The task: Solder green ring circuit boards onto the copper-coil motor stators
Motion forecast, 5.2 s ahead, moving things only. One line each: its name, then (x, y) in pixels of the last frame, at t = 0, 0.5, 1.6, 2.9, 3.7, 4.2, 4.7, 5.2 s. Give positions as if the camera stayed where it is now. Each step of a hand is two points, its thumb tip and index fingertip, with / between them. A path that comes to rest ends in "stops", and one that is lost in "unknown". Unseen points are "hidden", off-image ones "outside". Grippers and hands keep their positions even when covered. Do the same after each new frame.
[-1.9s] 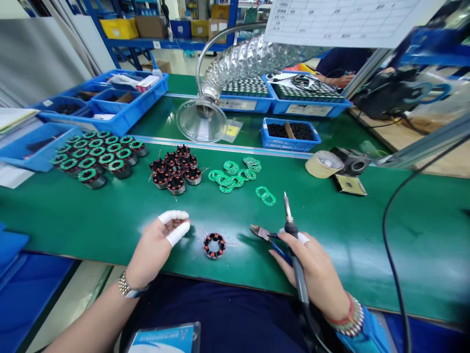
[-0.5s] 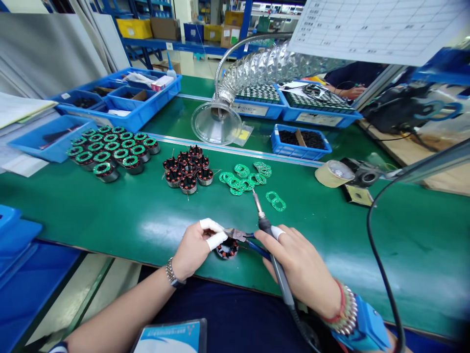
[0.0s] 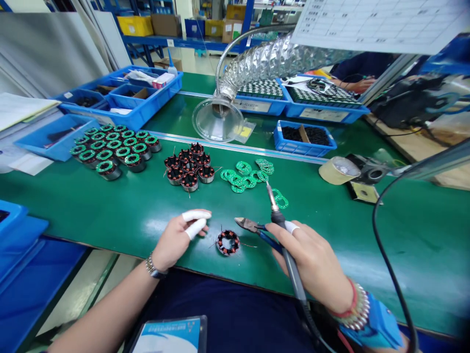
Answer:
soldering iron: (285, 245) (285, 254) (321, 246) (265, 252) (314, 264) (305, 258) (305, 257) (308, 256)
blue-handled cutting pliers: (261, 231) (260, 243) (299, 221) (352, 234) stops
copper-coil motor stator: (228, 243) (229, 240) (226, 240) (212, 245) (221, 241) stops
green ring circuit board: (281, 202) (281, 202) (281, 202) (243, 241) (248, 238) stops
left hand: (208, 225)/(212, 221) (225, 239)/(224, 239) (215, 242)/(215, 224) (221, 260)/(218, 228) (222, 251)/(229, 231) stops
right hand: (277, 244)/(267, 229) (279, 253)/(266, 237) (296, 234)/(304, 220) (248, 244)/(246, 236) (289, 254)/(282, 239) (280, 252)/(275, 248) (279, 252)/(274, 248) (286, 249)/(279, 245)

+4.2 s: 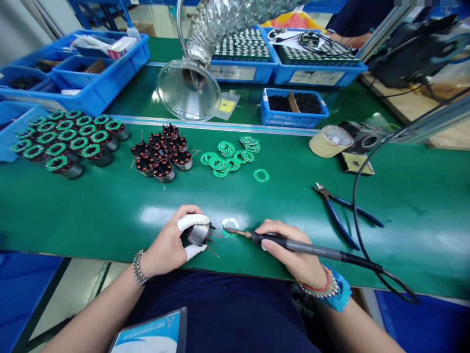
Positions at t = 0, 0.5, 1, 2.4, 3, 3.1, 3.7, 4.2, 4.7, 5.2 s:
soldering iron: (288, 244) (287, 244) (291, 242) (270, 246) (240, 240) (232, 237) (223, 240) (220, 241) (222, 240) (223, 239)
copper-coil motor stator: (199, 233) (199, 233) (200, 233) (207, 233) (206, 234) (204, 234) (208, 234) stops
green ring circuit board: (230, 227) (230, 227) (230, 227) (236, 227) (217, 237) (214, 232) (210, 239) (212, 240) (213, 237) (213, 235)
left hand: (202, 241)/(209, 223) (202, 242)/(208, 222) (202, 242)/(209, 222) (220, 247)/(210, 218) (214, 247)/(209, 219) (210, 244)/(210, 218) (206, 246)/(211, 221) (207, 246)/(211, 220) (209, 246)/(211, 221) (204, 245)/(209, 222)
right hand: (262, 240)/(256, 237) (261, 240)/(255, 237) (268, 236)/(262, 232) (242, 232)/(244, 221) (205, 260)/(216, 213) (202, 250)/(210, 214) (195, 257)/(199, 220) (198, 256)/(194, 222) (204, 249)/(196, 219) (203, 245)/(205, 215)

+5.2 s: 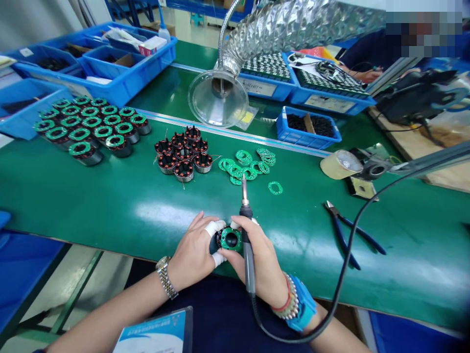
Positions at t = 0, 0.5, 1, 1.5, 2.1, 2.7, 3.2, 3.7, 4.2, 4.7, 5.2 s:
soldering iron: (248, 245) (247, 245) (263, 249) (258, 244) (244, 255) (292, 264) (291, 258) (287, 253) (257, 252) (254, 254) (250, 260)
left hand: (219, 248)/(226, 226) (219, 248)/(226, 227) (230, 251)/(226, 224) (215, 239)/(216, 238) (225, 237)/(220, 236) (223, 234)/(217, 235) (222, 233)/(216, 236) (223, 232)/(216, 235) (217, 242)/(217, 234) (229, 235)/(222, 237) (225, 236)/(221, 236)
right hand: (224, 248)/(231, 219) (224, 247)/(231, 218) (233, 258)/(246, 226) (234, 251)/(241, 225) (232, 245)/(219, 236) (267, 254)/(261, 238) (268, 252)/(256, 244) (262, 245)/(254, 236) (233, 252)/(236, 229) (235, 247)/(233, 231) (234, 253)/(226, 243)

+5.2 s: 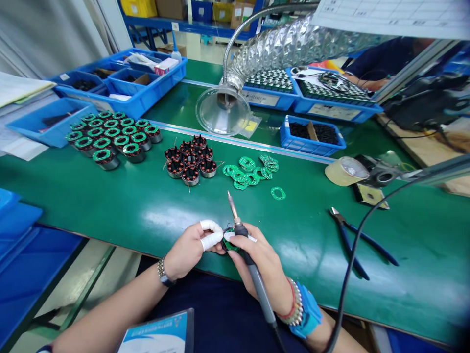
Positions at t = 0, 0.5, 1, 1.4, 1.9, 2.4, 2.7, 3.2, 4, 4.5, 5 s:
soldering iron: (249, 259) (293, 270) (292, 269) (290, 268) (260, 255) (259, 255) (259, 255) (260, 256) (270, 251) (266, 254) (266, 253)
copper-coil motor stator: (231, 240) (233, 240) (233, 239) (232, 239) (232, 239) (233, 240) (233, 240) (235, 241) (240, 245) stops
green ring circuit board: (232, 239) (234, 239) (234, 238) (233, 238) (234, 237) (234, 238) (235, 238) (237, 239) (243, 244) stops
left hand: (227, 236)/(223, 237) (225, 233)/(222, 238) (225, 233)/(222, 238) (225, 233)/(222, 238) (225, 233)/(221, 236) (227, 233)/(220, 247) (218, 235)/(220, 244) (215, 244)/(222, 238) (219, 263)/(231, 251) (229, 241)/(232, 238) (225, 242)/(232, 240)
right hand: (235, 252)/(227, 241) (274, 260)/(265, 245) (269, 260)/(256, 252) (270, 261)/(256, 253) (237, 253)/(240, 232) (237, 252)/(239, 233) (237, 251)/(238, 233) (237, 252)/(238, 232) (246, 258)/(249, 229) (244, 259)/(246, 231) (244, 259)/(246, 232)

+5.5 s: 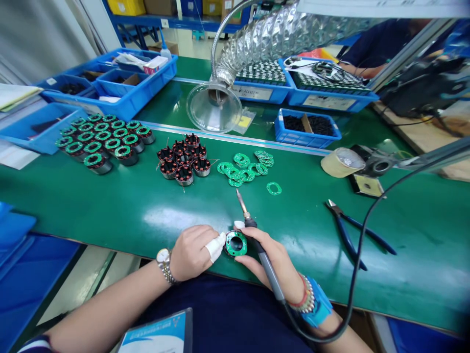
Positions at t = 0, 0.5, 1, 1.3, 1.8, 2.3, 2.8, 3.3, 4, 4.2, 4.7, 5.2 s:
soldering iron: (261, 252) (262, 253) (272, 256) (270, 257) (271, 256) (294, 240) (285, 193) (277, 239) (270, 257) stops
copper-coil motor stator: (235, 245) (236, 247) (237, 247) (232, 246) (234, 247) (136, 193) (111, 167) stops
green ring circuit board: (236, 244) (237, 245) (241, 247) (239, 247) (239, 247) (136, 188) (107, 162) stops
green ring circuit board: (274, 188) (274, 188) (274, 188) (274, 188) (274, 188) (274, 188) (274, 189) (258, 229) (256, 248) (259, 248) (256, 242) (255, 239)
copper-coil motor stator: (184, 176) (184, 176) (184, 176) (184, 176) (184, 176) (184, 176) (186, 180) (194, 219) (220, 259) (224, 257) (218, 249) (218, 248)
copper-coil motor stator: (168, 169) (168, 169) (168, 169) (168, 169) (168, 169) (168, 169) (172, 173) (197, 194) stops
left hand: (222, 244)/(229, 240) (221, 259)/(232, 244) (240, 272)/(244, 222) (242, 272)/(246, 237) (243, 272)/(241, 229) (148, 195)/(130, 177) (198, 204)/(188, 182) (196, 238)/(183, 206) (219, 274)/(226, 245) (219, 269)/(233, 244) (214, 263)/(226, 234) (205, 269)/(216, 220)
right hand: (239, 258)/(240, 231) (241, 257)/(241, 231) (247, 261)/(253, 233) (247, 260)/(250, 234) (245, 260)/(249, 233) (269, 239)/(281, 217) (273, 193)/(276, 177) (261, 238)/(262, 219) (247, 253)/(248, 240) (251, 250)/(251, 238) (251, 247)/(252, 235) (254, 249)/(249, 240)

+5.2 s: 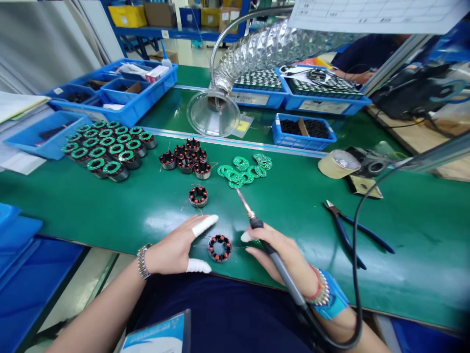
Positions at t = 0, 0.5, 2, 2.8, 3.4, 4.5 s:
soldering iron: (272, 254) (256, 258) (288, 242) (269, 240) (266, 242) (281, 239)
blue-handled cutting pliers: (351, 228) (351, 228) (265, 230) (249, 226) (242, 229) (258, 222)
copper-coil motor stator: (220, 248) (220, 244) (224, 239) stops
left hand: (207, 269)/(217, 221) (221, 257)/(219, 225) (228, 219)/(225, 218) (231, 221)/(227, 220) (217, 226)/(215, 227) (217, 230)/(218, 220)
right hand: (254, 249)/(249, 239) (234, 258)/(232, 237) (268, 240)/(268, 224) (260, 232)/(252, 224) (253, 237)/(248, 224) (262, 234)/(261, 220)

